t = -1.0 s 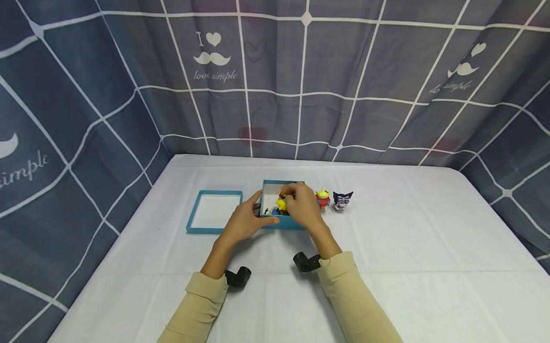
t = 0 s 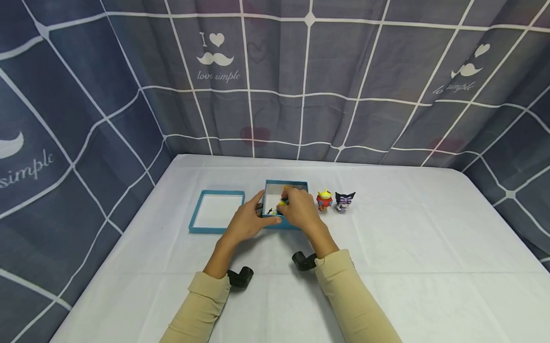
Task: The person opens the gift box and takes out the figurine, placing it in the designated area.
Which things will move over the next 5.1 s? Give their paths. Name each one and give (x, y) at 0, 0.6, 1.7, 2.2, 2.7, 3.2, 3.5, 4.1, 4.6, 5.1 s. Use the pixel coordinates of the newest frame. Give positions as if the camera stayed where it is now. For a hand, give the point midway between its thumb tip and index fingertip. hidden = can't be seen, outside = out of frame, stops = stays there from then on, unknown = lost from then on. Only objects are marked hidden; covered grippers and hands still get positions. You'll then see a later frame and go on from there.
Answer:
yellow Pikachu figurine with dark hat: (284, 204) (282, 200) (280, 202) (287, 194) (287, 191) (291, 191) (294, 191) (301, 195) (307, 188) (319, 184)
right hand: (276, 204) (275, 197) (271, 206) (277, 193) (286, 187) (294, 189) (293, 189) (293, 187) (304, 183) (319, 180)

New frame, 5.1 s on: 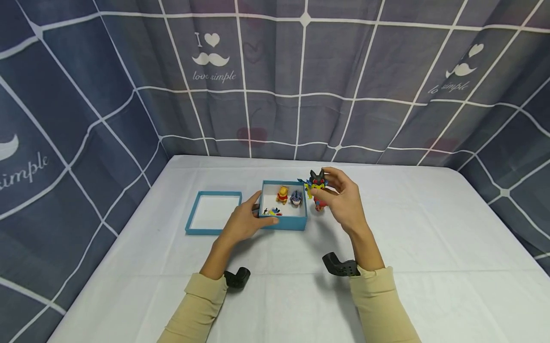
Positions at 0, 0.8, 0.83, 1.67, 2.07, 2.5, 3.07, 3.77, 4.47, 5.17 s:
yellow Pikachu figurine with dark hat: (316, 184) (357, 180) (359, 180) (366, 195) (358, 199) stops
right hand: (315, 180) (358, 175) (360, 175) (367, 190) (360, 196) (362, 196) (362, 197) (363, 198) (364, 197) (373, 189)

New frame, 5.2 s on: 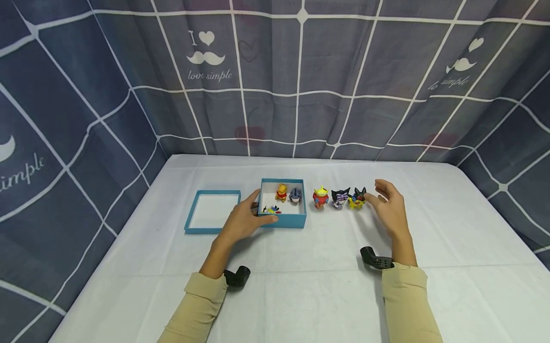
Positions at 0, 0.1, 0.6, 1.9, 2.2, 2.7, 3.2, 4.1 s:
right hand: (371, 187) (372, 186) (358, 180) (281, 201) (270, 202) (265, 201) (264, 206) (267, 216)

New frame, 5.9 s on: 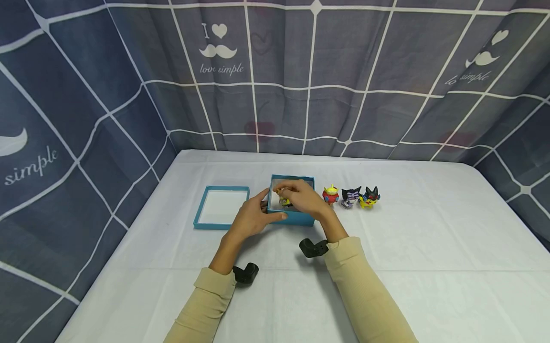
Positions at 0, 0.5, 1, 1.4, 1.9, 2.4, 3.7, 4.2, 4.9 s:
small white and green figurine with brown head: (284, 197) (289, 191) (289, 190) (289, 189) (289, 189) (291, 188) (324, 201) (329, 204) (332, 210)
right hand: (275, 191) (279, 187) (282, 186) (283, 184) (284, 184) (288, 181) (320, 198) (328, 200) (329, 208)

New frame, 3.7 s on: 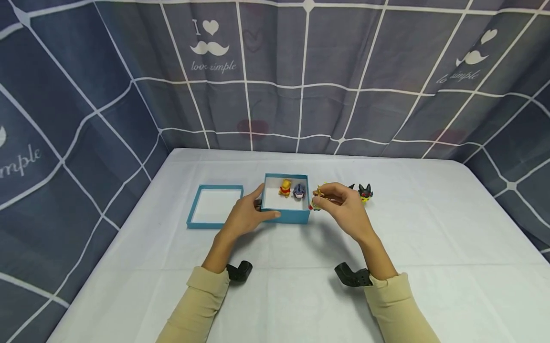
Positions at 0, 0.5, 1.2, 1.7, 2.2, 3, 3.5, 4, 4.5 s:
small white and green figurine with brown head: (317, 199) (322, 202) (326, 208) (326, 212) stops
right hand: (313, 197) (322, 199) (323, 206) (323, 209) (324, 211) (325, 210) (325, 209) (326, 204) (313, 200)

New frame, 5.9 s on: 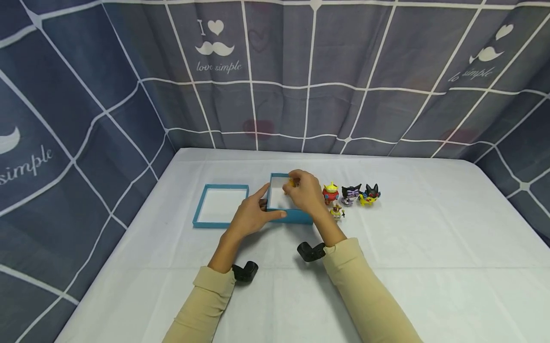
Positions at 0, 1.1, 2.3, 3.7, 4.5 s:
Winnie the Pooh figurine: (290, 188) (285, 193) (281, 197) (283, 190) (285, 188)
right hand: (284, 180) (281, 185) (276, 194) (277, 186) (280, 183)

